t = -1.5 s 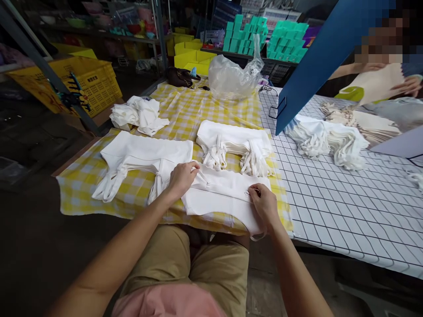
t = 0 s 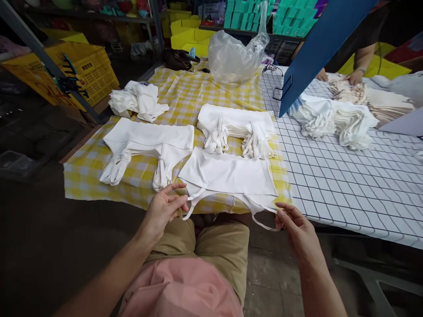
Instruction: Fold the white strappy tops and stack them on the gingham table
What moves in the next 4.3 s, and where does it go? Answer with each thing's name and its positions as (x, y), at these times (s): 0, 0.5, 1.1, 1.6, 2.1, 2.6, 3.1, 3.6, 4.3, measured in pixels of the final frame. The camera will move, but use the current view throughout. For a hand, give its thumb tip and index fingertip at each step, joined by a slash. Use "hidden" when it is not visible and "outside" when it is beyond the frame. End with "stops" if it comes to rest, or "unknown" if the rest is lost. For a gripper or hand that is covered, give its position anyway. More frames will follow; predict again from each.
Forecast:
white strappy top: (229, 177) (229, 178) (229, 177) (226, 178) (230, 178) (231, 177) (233, 176) (246, 168) (234, 186)
left hand: (191, 195)/(186, 187) (195, 200)/(191, 193) (191, 158)/(191, 157) (197, 154)/(199, 149) (193, 145)/(195, 147) (198, 157)/(190, 155) (197, 151)/(195, 154) (202, 132)/(202, 138) (182, 186)/(192, 191)
right hand: (278, 210)/(276, 204) (283, 217)/(278, 212) (278, 178)/(275, 179) (260, 164)/(264, 167) (275, 162)/(272, 168) (267, 168)/(272, 171) (273, 165)/(272, 167) (302, 156)/(298, 159) (281, 215)/(281, 215)

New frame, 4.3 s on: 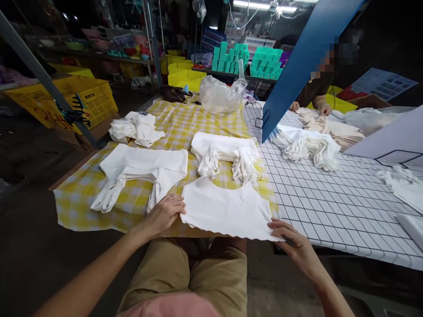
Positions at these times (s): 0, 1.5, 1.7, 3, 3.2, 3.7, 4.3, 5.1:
white strappy top: (226, 210) (61, 164) (55, 167) (152, 162) (151, 160) (148, 160) (144, 158) (144, 158)
left hand: (177, 211)/(186, 216) outside outside (125, 145)/(124, 146) (124, 145)/(118, 141) (139, 165)/(139, 159) (153, 156)/(152, 150) (197, 135)/(197, 134)
right hand: (272, 237)/(272, 237) (195, 164)/(199, 158) (184, 157)/(190, 152) (186, 151)/(187, 154) (186, 150)/(188, 151) (173, 164)/(173, 157) (212, 160)/(210, 155) (251, 141)/(250, 140)

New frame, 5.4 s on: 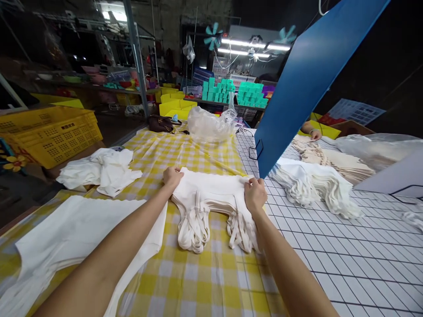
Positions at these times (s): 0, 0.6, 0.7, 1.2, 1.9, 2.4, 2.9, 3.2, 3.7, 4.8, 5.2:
white strappy top: (213, 189) (218, 183) (220, 181) (282, 280) (218, 297) (218, 293) (219, 298) (218, 298) (218, 301) outside outside
left hand: (182, 175)/(181, 172) (182, 159)/(179, 161) (180, 155)/(177, 157) (106, 166)/(135, 162) (168, 245)/(164, 253) (171, 246)/(166, 252) (173, 244)/(169, 247) (175, 250)/(169, 251) (175, 253)/(171, 252) outside/(133, 304) outside
right hand: (248, 182)/(247, 182) (262, 178)/(262, 182) (269, 177)/(269, 181) outside (268, 266)/(272, 275) (268, 268)/(274, 277) (270, 275)/(276, 277) (270, 276)/(274, 279) (269, 281)/(273, 281) outside outside

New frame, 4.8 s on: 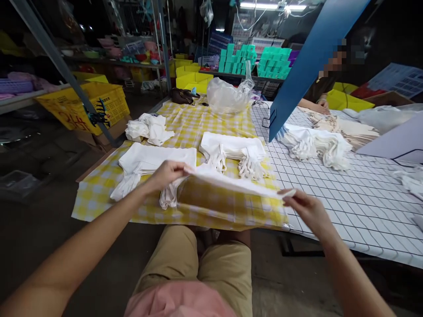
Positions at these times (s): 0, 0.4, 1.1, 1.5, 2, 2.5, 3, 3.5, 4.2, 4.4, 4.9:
white strappy top: (235, 184) (228, 210) (253, 221) (230, 199) (233, 196) (229, 195) (229, 194) (229, 196) (229, 197) (229, 197) (228, 192)
left hand: (189, 174)/(194, 173) (180, 214)/(187, 217) (177, 182)/(179, 185) (195, 176)/(193, 180) (201, 176)/(203, 170) (219, 209)/(217, 209) (214, 224)/(211, 228) (206, 177)/(205, 184) (208, 173)/(207, 180) (207, 173)/(206, 180) (207, 194)/(200, 200)
right hand: (283, 197)/(280, 195) (276, 232)/(271, 230) (335, 214)/(330, 214) (266, 187)/(272, 197) (274, 196)/(276, 194) (245, 221)/(251, 214) (255, 224)/(251, 215) (252, 193)/(249, 196) (247, 183)/(244, 185) (247, 183)/(245, 186) (254, 198)/(255, 194)

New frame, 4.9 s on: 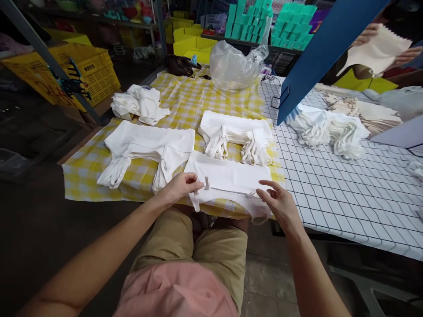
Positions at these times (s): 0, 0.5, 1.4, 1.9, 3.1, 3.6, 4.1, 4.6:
white strappy top: (228, 180) (227, 180) (228, 182) (229, 181) (230, 184) (231, 184) (267, 136) (226, 194)
left hand: (205, 184)/(197, 190) (198, 197)/(192, 203) (198, 196)/(198, 196) (195, 224)/(198, 220) (196, 162)/(193, 161) (197, 158)/(197, 161) (195, 114)/(194, 116) (176, 202)/(184, 206)
right hand: (257, 189)/(257, 184) (267, 203)/(264, 199) (279, 212)/(270, 205) (268, 218)/(262, 213) (264, 171)/(263, 173) (266, 171)/(265, 172) (336, 145)/(334, 145) (275, 219)/(269, 219)

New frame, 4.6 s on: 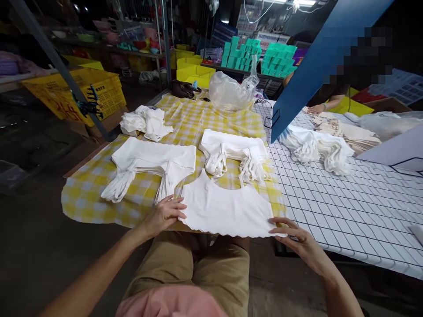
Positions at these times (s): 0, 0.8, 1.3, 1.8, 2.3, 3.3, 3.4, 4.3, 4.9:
white strappy top: (227, 209) (141, 176) (155, 155) (160, 155) stops
white strappy top: (234, 145) (234, 145) (234, 145) (234, 145) (234, 145) (234, 145) (234, 145) (231, 145) (258, 124)
left hand: (177, 217)/(186, 221) (48, 135)/(49, 137) (128, 135)/(129, 136) (130, 138)/(130, 132) (132, 137)/(130, 131) (162, 143)/(164, 138) (180, 139)/(182, 135) (209, 131)/(209, 131) (215, 91)/(216, 93)
right hand: (275, 234)/(268, 234) (211, 175)/(210, 185) (189, 147)/(193, 154) (193, 147)/(194, 151) (194, 148)/(196, 148) (242, 151)/(240, 148) (258, 148)/(257, 144) (261, 140)/(258, 142) (324, 106)/(317, 110)

